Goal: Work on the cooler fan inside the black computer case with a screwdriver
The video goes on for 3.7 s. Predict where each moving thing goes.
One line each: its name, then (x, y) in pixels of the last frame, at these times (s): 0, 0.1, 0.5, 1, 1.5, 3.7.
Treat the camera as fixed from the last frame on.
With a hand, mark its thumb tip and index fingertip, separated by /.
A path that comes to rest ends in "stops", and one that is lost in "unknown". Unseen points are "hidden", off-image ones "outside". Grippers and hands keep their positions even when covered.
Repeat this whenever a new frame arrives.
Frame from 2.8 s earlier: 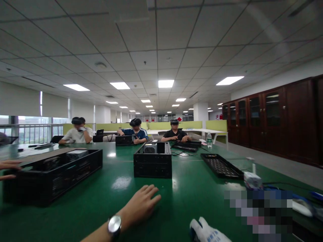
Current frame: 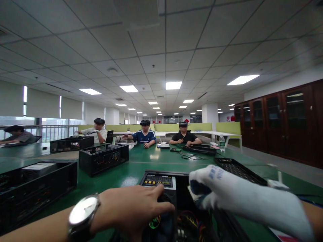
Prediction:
black open computer case: (174, 212) (177, 213) (179, 208) (181, 204) (177, 168) (182, 181)
small flat metallic tool: (194, 194) (205, 199) (203, 208) (201, 216) (199, 222) (242, 226)

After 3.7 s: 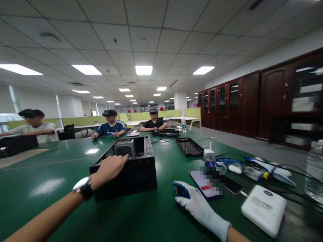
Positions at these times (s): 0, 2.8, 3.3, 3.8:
black open computer case: (126, 168) hidden (124, 151) (125, 150)
small flat metallic tool: (176, 190) hidden (140, 196) (149, 202)

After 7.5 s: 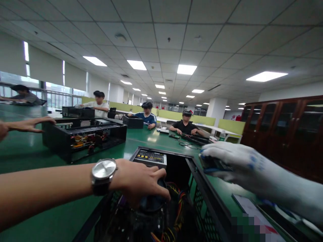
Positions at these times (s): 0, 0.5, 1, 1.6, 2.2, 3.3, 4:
black open computer case: (161, 198) (171, 200) (173, 182) (172, 146) (172, 146) (172, 146) hidden
small flat metallic tool: hidden hidden hidden (192, 200) (192, 201) (200, 192) hidden
left hand: (137, 200)/(171, 201) outside/(185, 240) (158, 200)/(180, 199) (160, 206)/(169, 203) (162, 215)/(175, 216) (179, 146)/(177, 142) unknown

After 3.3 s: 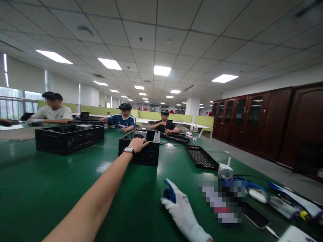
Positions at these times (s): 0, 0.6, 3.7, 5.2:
black open computer case: (140, 148) hidden (129, 198) (141, 150)
small flat metallic tool: (164, 194) hidden outside (155, 211)
right hand: (164, 200)/(166, 181) (180, 184)/(181, 181) (144, 236)/(141, 226) (160, 223)/(152, 200)

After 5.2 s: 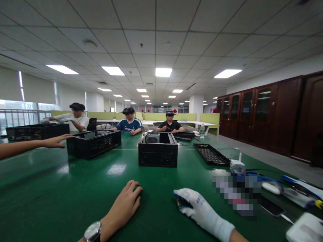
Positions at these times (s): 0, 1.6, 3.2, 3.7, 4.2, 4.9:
black open computer case: (158, 150) (156, 207) hidden hidden (153, 202) (153, 157)
small flat metallic tool: (178, 201) hidden (165, 169) (165, 204) outside (168, 204)
left hand: (137, 196)/(143, 191) outside/(148, 231) unknown
right hand: (184, 211)/(174, 193) (194, 189)/(191, 178) (167, 179)/(167, 173) unknown

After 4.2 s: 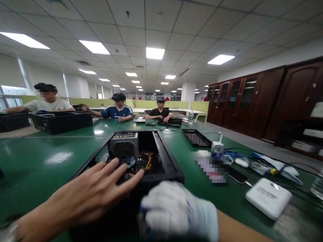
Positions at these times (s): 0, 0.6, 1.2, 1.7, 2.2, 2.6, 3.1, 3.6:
black open computer case: (131, 178) (138, 139) (138, 139) (138, 139) (139, 140) (139, 143) (137, 156) (136, 177)
small flat metallic tool: (141, 220) (152, 179) (152, 186) (155, 183) (155, 184) (169, 171) (188, 185) hidden
left hand: (117, 185)/(138, 173) (125, 199)/(133, 198) (117, 198)/(121, 200) (124, 184)/(122, 188) (143, 132)/(138, 134) (141, 135)/(136, 139) unknown
right hand: (140, 232)/(141, 209) (150, 185)/(151, 178) (155, 197)/(151, 175) (156, 188)/(152, 176) (156, 191)/(150, 176) (168, 173)/(167, 164) (190, 185)/(184, 174) (184, 192)/(179, 176)

